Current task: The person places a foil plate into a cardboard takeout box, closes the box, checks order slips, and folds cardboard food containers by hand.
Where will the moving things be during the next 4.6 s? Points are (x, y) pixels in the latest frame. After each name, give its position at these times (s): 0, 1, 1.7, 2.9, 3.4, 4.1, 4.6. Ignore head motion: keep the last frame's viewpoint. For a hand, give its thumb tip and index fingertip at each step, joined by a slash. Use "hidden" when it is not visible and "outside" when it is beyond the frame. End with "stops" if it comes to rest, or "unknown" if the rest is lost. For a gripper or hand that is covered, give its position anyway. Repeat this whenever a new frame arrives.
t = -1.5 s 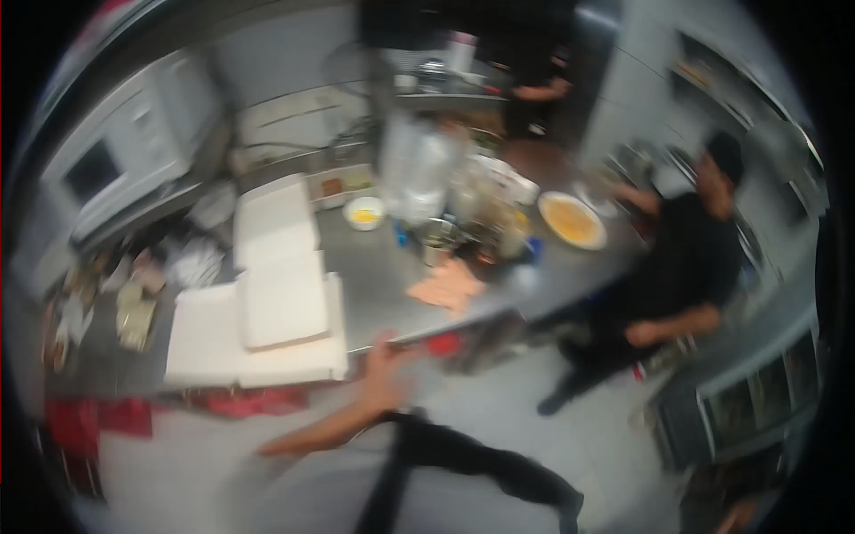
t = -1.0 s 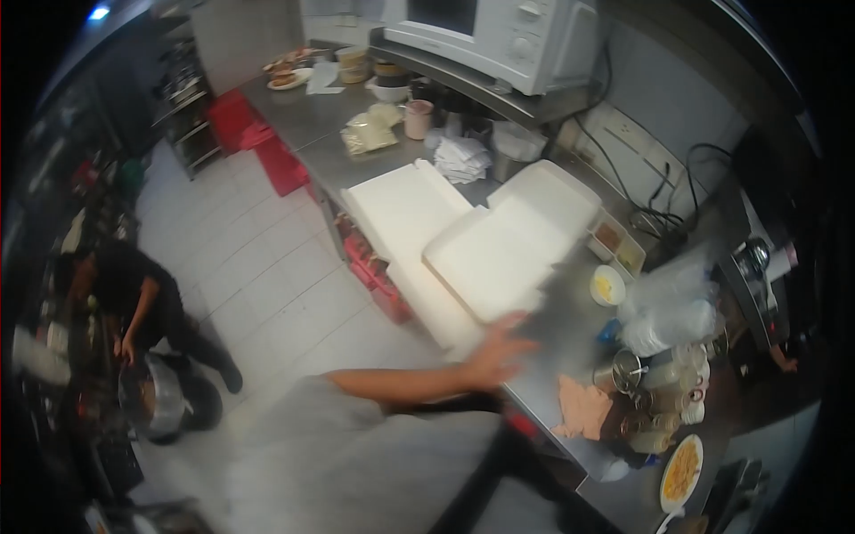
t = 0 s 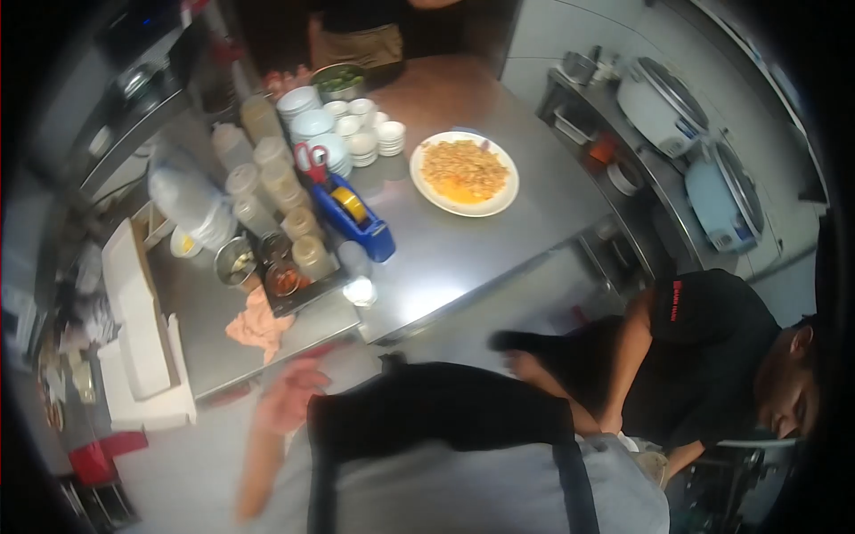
left hand: (285, 387)/(316, 366) (412, 265)/(417, 271) (577, 214)/(581, 208) (615, 183)/(609, 173) (622, 187)/(616, 177) (645, 143)/(627, 131) (632, 137)/(632, 131)
right hand: (503, 364)/(500, 357) (539, 370)/(534, 361) (666, 199)/(664, 190) (701, 39)/(706, 34) (673, 51)/(675, 47) (681, 58)/(678, 55) (689, 102)/(687, 106)

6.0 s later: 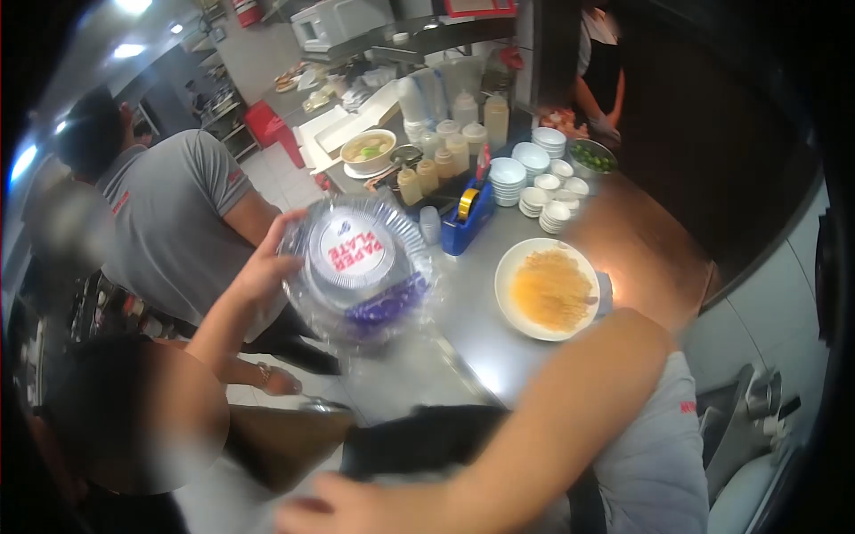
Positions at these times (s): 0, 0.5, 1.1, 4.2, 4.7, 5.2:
wrapped pack of foil paper plates: (358, 271) (283, 186) (208, 185) (308, 117) stops
left hand: (298, 268)/(307, 215) (230, 174)/(245, 137) (179, 172)/(186, 149) unknown
right hand: outside (197, 364)/(193, 339) (178, 261)/(180, 262) unknown

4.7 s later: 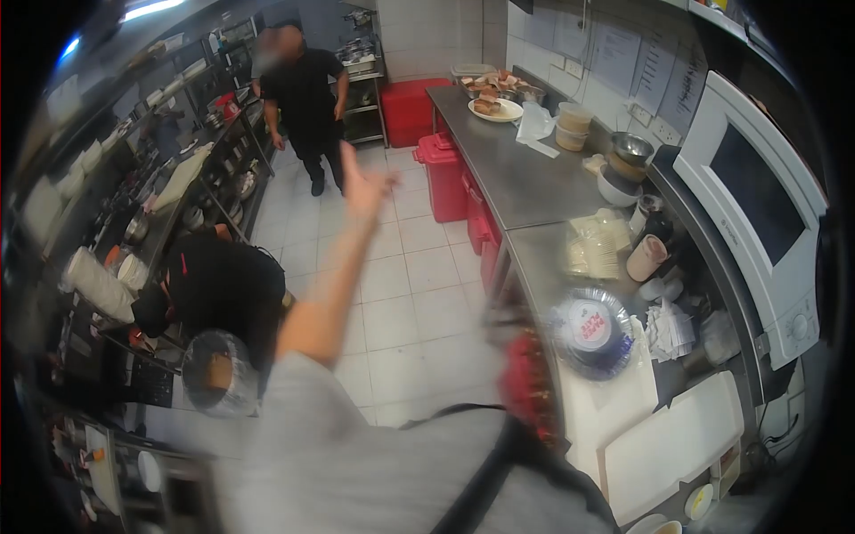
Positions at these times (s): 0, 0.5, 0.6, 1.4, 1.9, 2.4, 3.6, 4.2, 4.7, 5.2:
white cardboard takeout box: (671, 447) (671, 447) (671, 447) (671, 447) (671, 447) (669, 447) (629, 453) (651, 423) (667, 396) (667, 396)

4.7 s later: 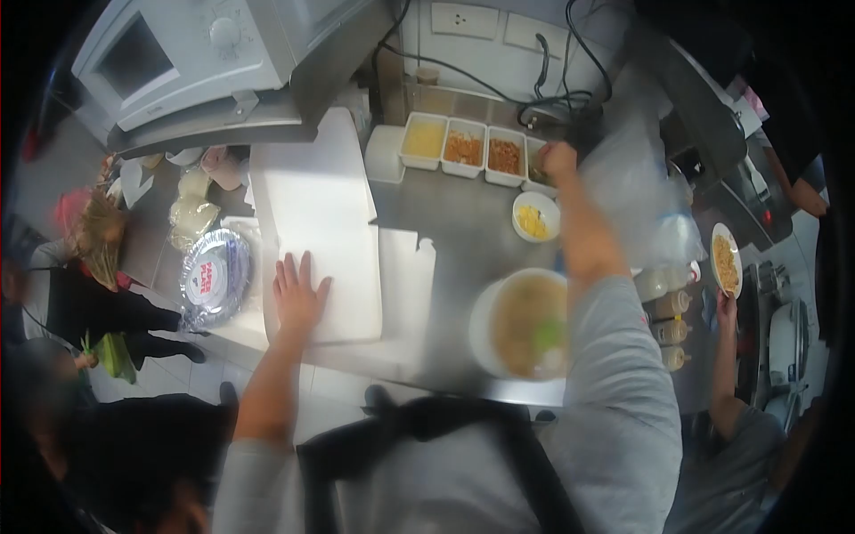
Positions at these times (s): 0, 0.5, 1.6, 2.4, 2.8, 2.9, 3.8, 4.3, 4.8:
left hand: (325, 281)/(305, 253) (324, 271)/(304, 246) (323, 274)/(318, 248) (323, 274)/(318, 248) (322, 275)/(317, 248) (322, 274)/(318, 248) (326, 277)/(322, 251) (437, 332)/(437, 298) (496, 314)/(497, 292)
right hand: (544, 149)/(544, 151) (548, 301)/(539, 297) (434, 147)/(441, 138) (431, 130)/(438, 119) (430, 120)/(438, 115) (428, 122)/(436, 119) (605, 357)/(609, 357) (579, 354)/(597, 343) (571, 362)/(575, 340)

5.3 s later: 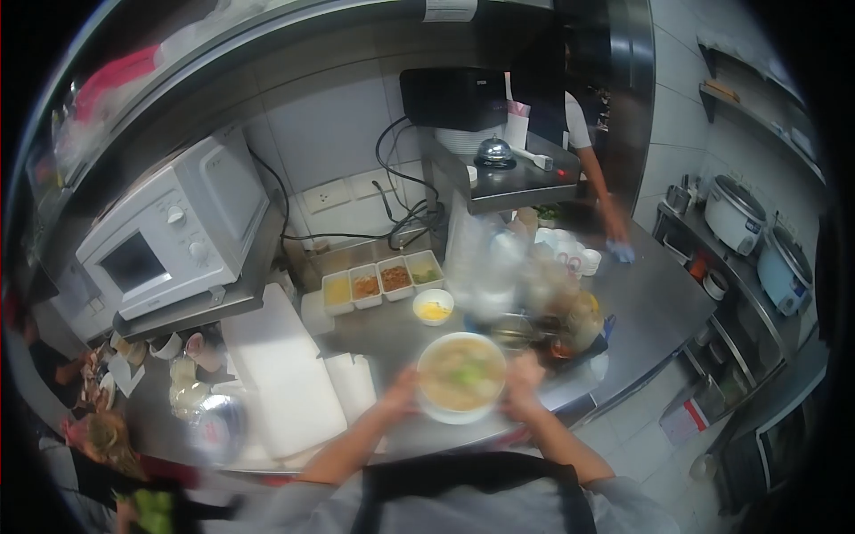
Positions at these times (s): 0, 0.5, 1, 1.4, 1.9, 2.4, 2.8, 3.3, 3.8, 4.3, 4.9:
white bowl of noodle soup with saucer: (461, 375) (460, 378) (461, 379) (482, 403) (594, 422) (669, 373) (670, 324) (640, 279) (613, 246) (597, 225) (597, 225)
left hand: (420, 372)/(418, 364) (418, 375)/(419, 362) (419, 361)/(426, 355) (441, 381)/(446, 374) (564, 405)/(563, 392) (650, 358)/(646, 352) (655, 313)/(648, 308) (633, 271)/(624, 272) (611, 236)/(599, 239) (587, 237)/(580, 223) (615, 223)/(616, 214)
right hand: (505, 368)/(504, 357) (504, 373)/(502, 362) (510, 368)/(502, 361) (538, 394)/(525, 386) (654, 406)/(638, 401) (711, 355)/(698, 353) (700, 303)/(690, 304) (659, 256)/(650, 260) (628, 227)/(621, 230) (612, 213)/(608, 216) (638, 216)/(632, 218)

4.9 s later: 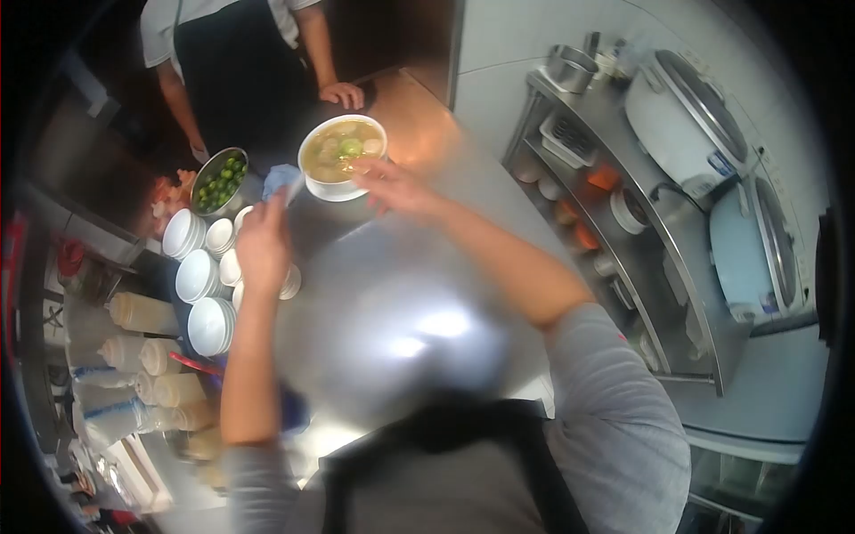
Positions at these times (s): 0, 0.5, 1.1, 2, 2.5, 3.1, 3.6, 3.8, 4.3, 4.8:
left hand: (282, 223)/(284, 197) (502, 265)/(518, 230) (539, 274)/(534, 245) (484, 432)/(480, 418) outside outside outside (168, 520)/(170, 520) (144, 497)/(141, 493) (150, 506)/(149, 502)
right hand: (359, 176)/(359, 172) (595, 71)/(596, 62) (598, 57)/(595, 47) (472, 343)/(468, 342) (396, 516)/(396, 515) outside (111, 486)/(111, 480) (108, 474)/(104, 469) (139, 481)/(138, 478) (142, 492)/(141, 489)

